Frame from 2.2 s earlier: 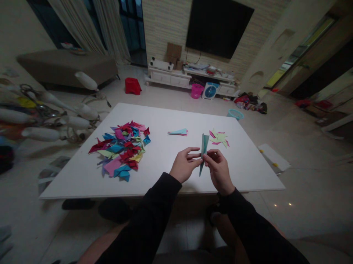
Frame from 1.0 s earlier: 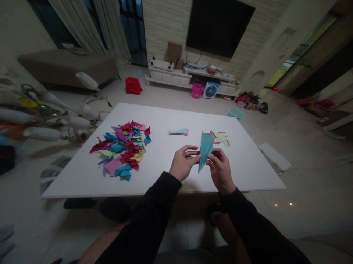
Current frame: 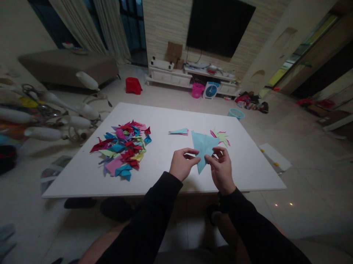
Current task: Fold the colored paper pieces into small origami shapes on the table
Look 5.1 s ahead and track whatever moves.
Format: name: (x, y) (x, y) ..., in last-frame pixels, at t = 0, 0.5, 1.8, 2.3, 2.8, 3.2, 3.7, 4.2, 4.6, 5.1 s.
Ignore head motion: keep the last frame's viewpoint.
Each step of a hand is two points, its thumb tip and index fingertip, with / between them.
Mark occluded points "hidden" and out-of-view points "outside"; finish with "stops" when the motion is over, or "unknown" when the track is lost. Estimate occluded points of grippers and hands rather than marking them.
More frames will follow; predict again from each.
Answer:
light blue folded paper plane: (203, 146) (205, 146) (217, 147) (217, 143) (216, 142) (212, 142) (213, 142) (211, 141) (208, 141) (213, 143)
left hand: (203, 159)/(200, 154) (203, 157)/(197, 153) (203, 162)/(201, 156) (208, 162)/(201, 155) (209, 162)/(200, 156) (206, 156)/(199, 155) (204, 159)/(201, 156) (205, 157)/(202, 157) (206, 158)/(203, 156) (202, 163)/(201, 156)
right hand: (206, 156)/(215, 150) (208, 154)/(214, 153) (208, 152)/(210, 151) (208, 153)/(211, 155) (208, 154)/(211, 155) (210, 155)/(213, 155) (212, 153)/(213, 155) (209, 154)/(209, 154) (209, 154)/(208, 152) (211, 153)/(210, 149)

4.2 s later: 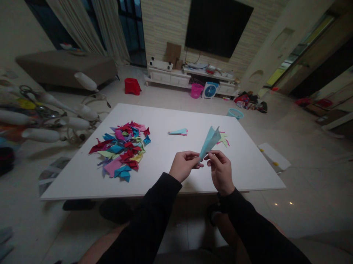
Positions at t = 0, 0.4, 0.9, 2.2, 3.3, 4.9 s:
light blue folded paper plane: (210, 142) (207, 142) (213, 143) (206, 145) (180, 132) (180, 132)
pink folded paper plane: (111, 168) (111, 168) (111, 168) (111, 168) (111, 168) (185, 142)
left hand: (205, 157)/(202, 157) (205, 158)/(202, 156) (202, 164)/(200, 157) (198, 168)/(198, 163) (185, 156)/(189, 153) (179, 153)/(180, 151)
right hand: (208, 154)/(209, 154) (208, 154)/(207, 152) (211, 153)/(210, 149) (207, 149)/(203, 148) (158, 138)/(156, 137) (187, 152)/(195, 151)

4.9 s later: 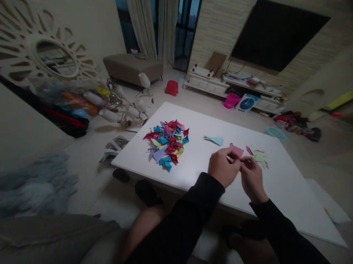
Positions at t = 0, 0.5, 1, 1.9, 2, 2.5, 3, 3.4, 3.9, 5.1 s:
pink folded paper plane: (236, 153) (250, 165) (247, 157) (257, 157) (260, 158) (263, 160) (257, 157) (252, 153) (252, 154) (262, 155)
left hand: (237, 162)/(240, 160) (255, 187)/(247, 172) (269, 176)/(252, 165) (267, 173)/(254, 165) (268, 177)/(254, 165) (266, 171)/(256, 168) (262, 169)/(254, 169) (252, 164)/(245, 165) (256, 169)/(249, 168) (264, 174)/(259, 172)
right hand: (239, 163)/(246, 164) (255, 166)/(259, 169) (262, 168)/(262, 167) (258, 169)/(262, 167) (259, 169)/(263, 168) (260, 169)/(262, 168) (263, 168)/(260, 169) (265, 167)/(260, 170) (272, 168)/(262, 168) (267, 168)/(265, 169)

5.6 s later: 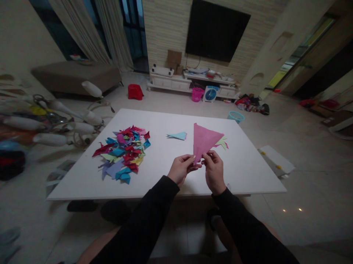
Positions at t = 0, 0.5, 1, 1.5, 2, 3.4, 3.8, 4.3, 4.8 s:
pink folded paper plane: (204, 140) (198, 143) (197, 145) (200, 145) (198, 144) (203, 144) (205, 145) stops
left hand: (198, 155)/(198, 158) (197, 156)/(195, 156) (199, 158)/(200, 160) (204, 164)/(198, 158) (204, 161)/(197, 155) (200, 168)/(200, 159) (202, 171)/(202, 159) (200, 169)/(202, 159) (199, 170)/(202, 160)
right hand: (202, 153)/(204, 155) (198, 155)/(200, 160) (198, 155)/(201, 157) (199, 155)/(205, 156) (200, 153)/(203, 155) (202, 155)/(204, 153) (205, 153)/(206, 152) (205, 153)/(206, 152) (208, 151)/(210, 150)

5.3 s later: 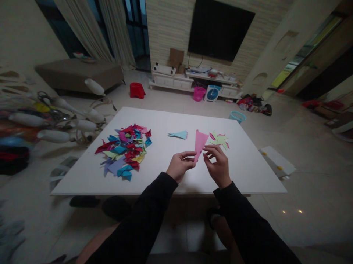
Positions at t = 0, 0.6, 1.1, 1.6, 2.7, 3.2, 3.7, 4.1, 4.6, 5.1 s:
pink folded paper plane: (200, 142) (199, 149) hidden hidden (183, 134) stops
lavender folded paper plane: (116, 166) (116, 166) (116, 166) (116, 166) (116, 162) (192, 158) (199, 151) (200, 148) stops
left hand: (197, 166)/(198, 154) (188, 168)/(190, 158) (183, 157)/(185, 154) (181, 155)/(185, 150) (174, 148)/(176, 145) (184, 162)/(184, 152) (199, 168)/(192, 163) (203, 163)/(194, 160) (199, 162)/(190, 159) (199, 158)/(191, 159)
right hand: (206, 154)/(202, 150) (200, 154)/(196, 152) (181, 137)/(179, 138) (175, 135)/(175, 136) (118, 158)/(117, 160) unknown

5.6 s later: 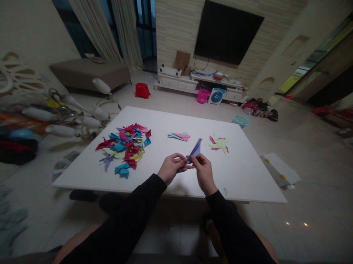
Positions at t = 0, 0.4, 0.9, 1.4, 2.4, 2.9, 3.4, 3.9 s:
lavender folded paper plane: (196, 150) (193, 150) (191, 151) (201, 148) (224, 160) (207, 151) (185, 131) (181, 136)
left hand: (190, 160)/(183, 160) (190, 158)/(185, 159) (189, 160)/(181, 161) (195, 162)/(188, 160) (193, 170)/(187, 166) (204, 149)/(200, 151) (184, 127)/(183, 129) (171, 145)/(168, 144)
right hand: (191, 156)/(190, 159) (192, 157)/(193, 161) (191, 158)/(192, 161) (201, 153)/(196, 158) (224, 158)/(220, 158) (227, 161)/(227, 161) (215, 160)/(215, 160) (206, 162)/(206, 162)

